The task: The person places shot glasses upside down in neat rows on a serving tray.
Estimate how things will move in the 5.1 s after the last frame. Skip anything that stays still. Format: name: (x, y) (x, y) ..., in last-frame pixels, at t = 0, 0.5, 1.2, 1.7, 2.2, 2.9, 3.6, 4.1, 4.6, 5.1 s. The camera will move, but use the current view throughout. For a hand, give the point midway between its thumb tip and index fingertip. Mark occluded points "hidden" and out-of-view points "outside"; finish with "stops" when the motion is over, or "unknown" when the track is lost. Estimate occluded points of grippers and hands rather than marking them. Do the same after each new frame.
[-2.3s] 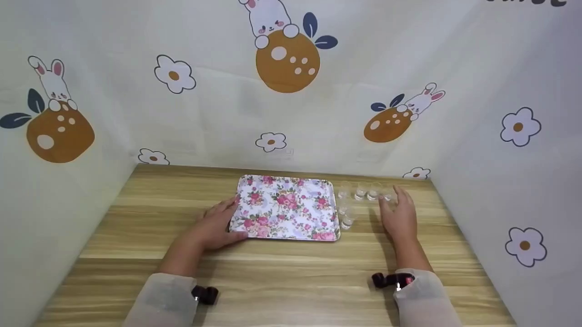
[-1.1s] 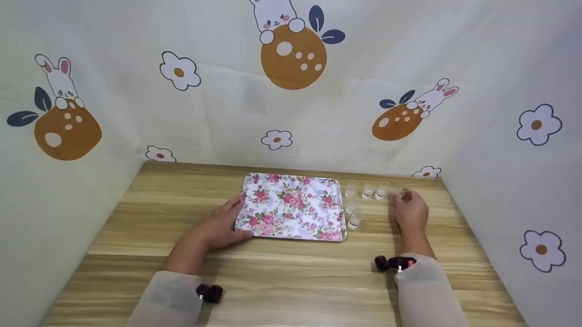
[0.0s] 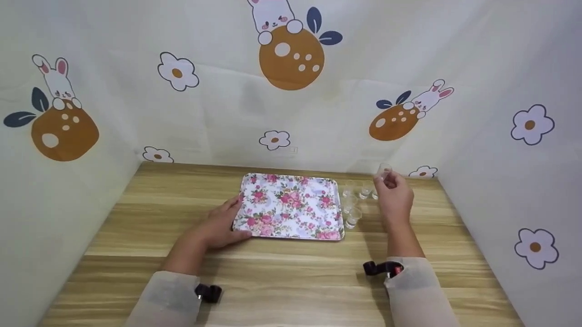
clear shot glass: (385, 172) (338, 170) (284, 177) (276, 196) (260, 213) stops
right hand: (375, 177) (329, 174) (276, 179) (262, 198) (253, 215) (264, 205) (317, 188) (350, 178) (377, 179) (379, 189)

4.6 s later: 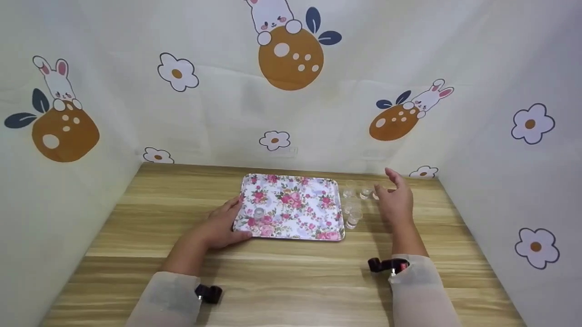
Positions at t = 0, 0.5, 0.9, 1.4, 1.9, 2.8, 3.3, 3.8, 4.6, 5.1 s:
clear shot glass: (376, 193) (376, 193) (380, 191) (383, 187) (386, 178) (320, 178) (294, 180) (280, 190) (277, 206) (274, 214)
right hand: (377, 179) (379, 189) (377, 194) (380, 190) (378, 184) (313, 184) (288, 188) (278, 193) (270, 209) (266, 217)

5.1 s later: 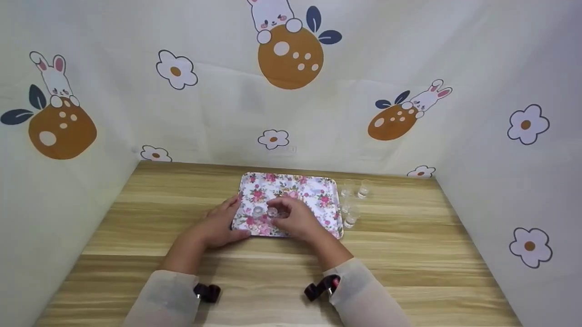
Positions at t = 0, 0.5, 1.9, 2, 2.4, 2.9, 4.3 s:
clear shot glass: (363, 190) (363, 190) (363, 190) (363, 190) (364, 190) (368, 177) (306, 184)
right hand: (265, 216) (281, 202) (364, 184) (362, 187) (360, 192) (362, 182) (298, 191)

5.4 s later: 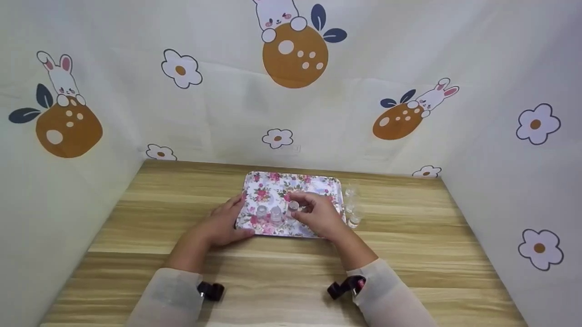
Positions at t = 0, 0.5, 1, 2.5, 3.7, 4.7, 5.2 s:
clear shot glass: (354, 218) (354, 218) hidden (355, 216) (347, 193) (316, 182) (317, 195)
right hand: (285, 207) (284, 212) (315, 204) (349, 222) (338, 201) (312, 191) (307, 196)

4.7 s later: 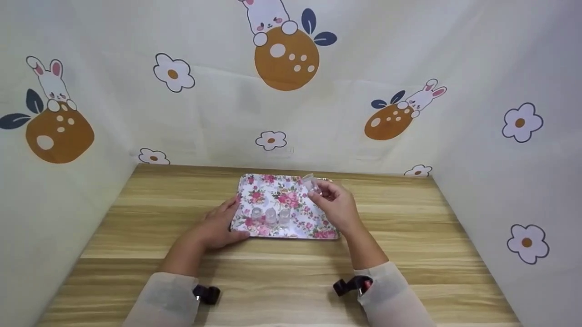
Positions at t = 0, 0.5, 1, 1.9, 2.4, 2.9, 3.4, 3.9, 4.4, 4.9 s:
clear shot glass: (310, 183) (312, 196) (300, 212) stops
clear shot glass: (344, 205) (344, 205) (344, 205) (344, 205) (344, 205) (344, 205) (345, 205) (347, 198) (342, 196) (324, 196)
right hand: (306, 192) (302, 198) (293, 211) (321, 194) (347, 188) (343, 200) (341, 208) (343, 203) (336, 200) (315, 205)

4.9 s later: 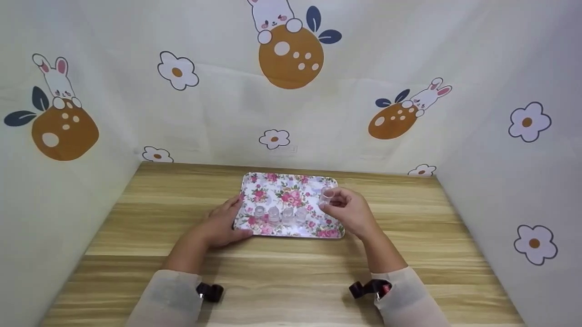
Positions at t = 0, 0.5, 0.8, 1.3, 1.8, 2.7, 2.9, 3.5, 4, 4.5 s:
clear shot glass: (327, 195) (324, 194) (322, 192) (325, 201) (318, 213) stops
right hand: (319, 204) (317, 200) (320, 197) (317, 204) (312, 216) (343, 191) stops

